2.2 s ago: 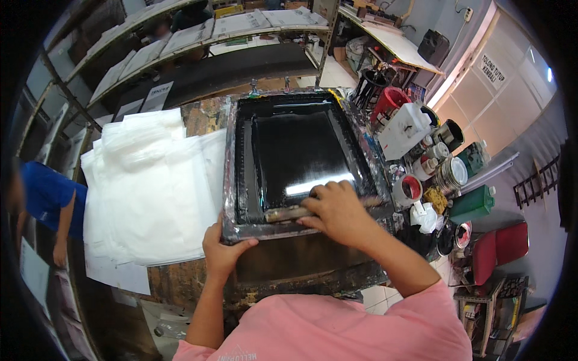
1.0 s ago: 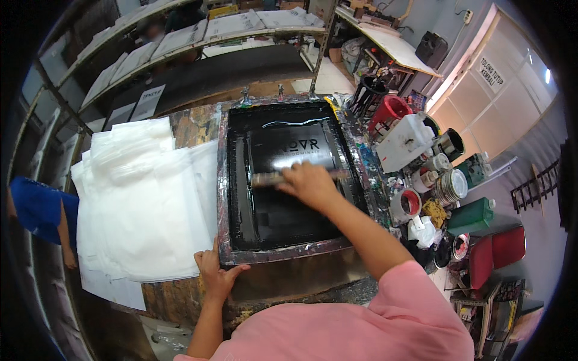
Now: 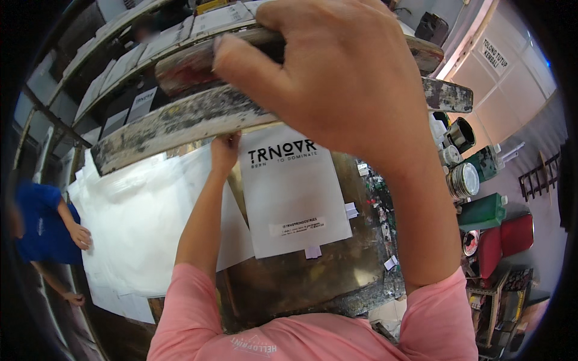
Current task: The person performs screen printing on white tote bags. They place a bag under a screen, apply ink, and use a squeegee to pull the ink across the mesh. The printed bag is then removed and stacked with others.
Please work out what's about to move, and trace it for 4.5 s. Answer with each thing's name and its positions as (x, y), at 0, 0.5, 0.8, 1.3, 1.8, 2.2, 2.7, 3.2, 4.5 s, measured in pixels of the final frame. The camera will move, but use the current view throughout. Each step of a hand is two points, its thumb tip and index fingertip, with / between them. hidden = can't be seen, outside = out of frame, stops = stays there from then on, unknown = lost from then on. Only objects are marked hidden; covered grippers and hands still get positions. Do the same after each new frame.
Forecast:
wooden squeegee: (303, 50) (319, 87) (323, 91) (294, 88) (310, 78) (320, 241) (289, 143) (293, 153) (302, 63)
screen printing frame: (284, 101) (289, 118) (289, 115) (290, 105) (289, 106) (296, 178) (290, 179) (291, 177) (282, 110)
white tote bag: (294, 190) (198, 239) (148, 253) (148, 253) (148, 253) (148, 253) hidden hidden hidden
white tote bag: hidden hidden (205, 211) (293, 194) (295, 195) hidden hidden hidden (253, 190)
left hand: (234, 132)/(231, 130) (133, 264)/(137, 266) (226, 266)/(196, 238) (347, 264)/(329, 215) (292, 237)/(252, 197) (257, 276)/(220, 244) (259, 287)/(218, 252) (257, 282)/(215, 250) (170, 189)/(172, 194)
right hand: (234, 52)/(291, 55) (255, 106)/(287, 73) (261, 112)/(291, 80) (234, 75)/(297, 83) (242, 90)/(284, 73) (296, 264)/(300, 244) (267, 156)/(274, 142) (270, 166)/(279, 153) (257, 82)/(296, 67)

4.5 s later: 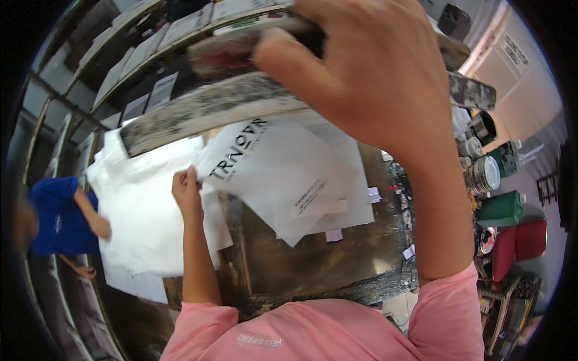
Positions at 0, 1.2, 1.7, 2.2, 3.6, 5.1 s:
wooden squeegee: (330, 41) (332, 60) (327, 68) (347, 130) (348, 224) (348, 224)
screen printing frame: (307, 90) (313, 92) (311, 84) (333, 128) (319, 149) (320, 148)
white plastic jug: (461, 122) (461, 122) (461, 122) (461, 122) (382, 87) (397, 90)
white tote bag: (275, 171) (155, 232) (155, 232) (155, 232) hidden hidden
white tote bag: hidden (303, 172) (317, 179) (326, 225) stops
left hand: (191, 168)/(193, 173) (342, 235)/(336, 179) (368, 240)/(360, 182) (297, 197)/(261, 124) (307, 243)/(309, 235) (309, 247)/(301, 228)
right hand: (289, 50)/(326, 40) (276, 47)/(335, 77) (264, 43)/(339, 82) (285, 159)/(312, 140) (353, 91)/(360, 73) (367, 90)/(375, 76)

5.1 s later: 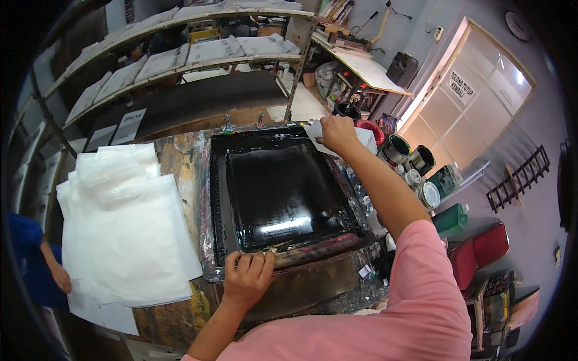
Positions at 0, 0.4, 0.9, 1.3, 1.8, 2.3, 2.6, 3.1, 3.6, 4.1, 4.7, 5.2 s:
wooden squeegee: (312, 247) (312, 247) (312, 247) (308, 164) (303, 128) (302, 142) (299, 229) (293, 260) (268, 157) (262, 133) (259, 137) (272, 131)
screen printing frame: (278, 190) (281, 190) (280, 191) (284, 169) (281, 147) (281, 153) (278, 195) (272, 201) stops
white plastic jug: (343, 138) (362, 150) (381, 163) stops
white tote bag: (292, 243) (292, 243) (292, 243) (292, 243) (276, 208) (282, 220) hidden hidden hidden hidden hidden hidden
left hand: (275, 272)/(267, 254) (271, 270)/(261, 250) (269, 266)/(263, 243) (278, 232)/(270, 177) (279, 255)/(273, 235) (245, 237)/(215, 209) (240, 274)/(206, 240) (244, 293)/(211, 265) (247, 296)/(204, 263) (248, 296)/(202, 272) (252, 298)/(203, 274) (247, 298)/(203, 273)
right hand: (318, 140)/(325, 128) (356, 145)/(373, 133) (385, 160)/(411, 154) (272, 188)/(291, 174) (269, 132)/(291, 119) (270, 155)/(288, 119) (282, 247)/(286, 226) (279, 270)/(275, 250) (251, 165)/(257, 155) (242, 142)/(248, 131) (243, 144)/(246, 134) (257, 139)/(263, 130)

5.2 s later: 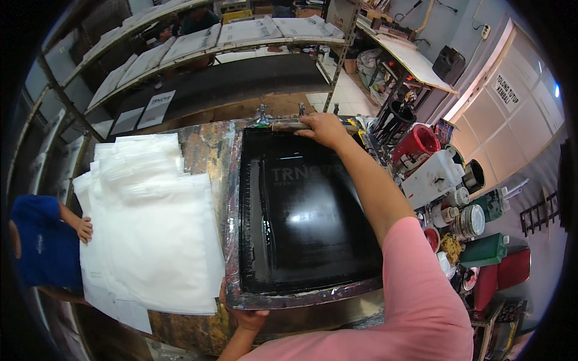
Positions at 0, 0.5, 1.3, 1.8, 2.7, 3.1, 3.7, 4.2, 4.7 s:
wooden squeegee: (314, 125) (309, 146) (307, 140) (332, 244) (382, 130) (382, 153) (365, 168) (380, 155) (406, 174)
screen printing frame: (307, 206) (309, 204) (308, 206) (316, 207) (324, 150) (319, 138) (321, 158) (326, 153) (343, 160)
white tote bag: hidden hidden hidden hidden (316, 223) (292, 232) (154, 335) stops
white tote bag: hidden hidden hidden hidden hidden hidden hidden (230, 241) (311, 230)
left hand: (269, 314)/(225, 281) (269, 311)/(225, 279) (270, 310)/(223, 277) (265, 302)/(223, 267) (261, 160)/(251, 155) (210, 174)/(207, 180) (162, 284)/(141, 274) (261, 250)/(257, 230) (342, 235)/(341, 213)
right hand: (296, 134)/(304, 123) (291, 149)/(298, 138) (286, 148)/(296, 138) (308, 254)/(318, 238) (324, 127)/(371, 130) (330, 134)/(379, 148) (333, 169)/(363, 140) (319, 150)/(364, 135) (325, 162)/(386, 185)

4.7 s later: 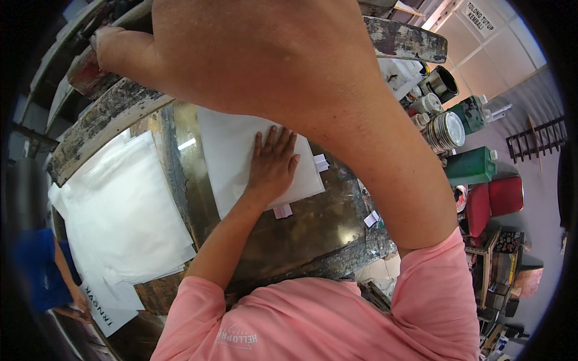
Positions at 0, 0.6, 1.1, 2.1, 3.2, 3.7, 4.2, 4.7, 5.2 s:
wooden squeegee: (235, 18) (244, 81) (288, 213) (246, 93) hidden (202, 47) (229, 63) (211, 30) (217, 23)
screen printing frame: (244, 63) (244, 101) (252, 142) (249, 137) (226, 55) (232, 90) (233, 89) (236, 74) (234, 62)
white tote bag: (260, 158) (249, 196) hidden hidden (261, 147) (204, 185) (114, 231) stops
white tote bag: hidden hidden hidden hidden hidden hidden hidden (245, 157) (257, 153)
left hand: (296, 157)/(292, 135) (151, 201)/(125, 162) (232, 246)/(193, 220) (232, 251)/(184, 226) (196, 94)/(189, 91) (125, 197)/(128, 200) (167, 248)/(144, 232) (301, 213)/(279, 160) (316, 215)/(292, 160)
right hand: (93, 50)/(218, 43) (174, 94)/(221, 51) (271, 231)/(268, 207) (223, 109)/(234, 97) (115, 42)/(209, 31) (143, 55)/(211, 33) (176, 79)/(222, 49) (119, 51)/(214, 46) (112, 28)/(203, 29)

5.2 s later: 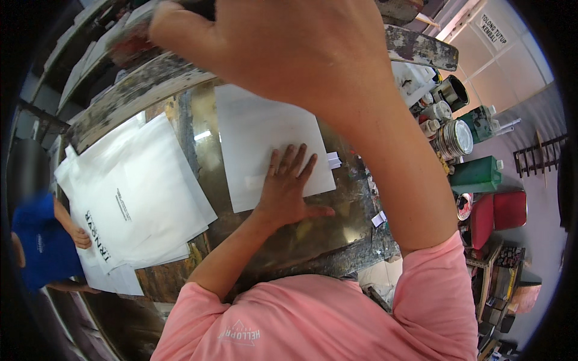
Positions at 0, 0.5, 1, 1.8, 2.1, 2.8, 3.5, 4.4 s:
wooden squeegee: (262, 14) (300, 184) (282, 153) (284, 139) (298, 176) outside (263, 31) outside
screen printing frame: (262, 54) (269, 132) (269, 130) (271, 127) (277, 122) (257, 64) (255, 66) (260, 37)
white tote bag: (274, 144) hidden hidden hidden hidden (272, 140) (131, 224) (112, 208)
left hand: (326, 209)/(307, 154) (227, 230)/(194, 194) (240, 241)/(204, 210) (237, 235)/(195, 205) (207, 216)/(168, 189) (209, 89)/(205, 79) (129, 239)/(114, 237) (328, 220)/(316, 163)
right hand: (167, 1)/(247, 18) (273, 203)/(281, 180) (266, 167)/(263, 145) (260, 152)/(269, 137) (263, 193)/(274, 166) (175, 14)/outside (218, 43)/(248, 14) outside/(242, 7)

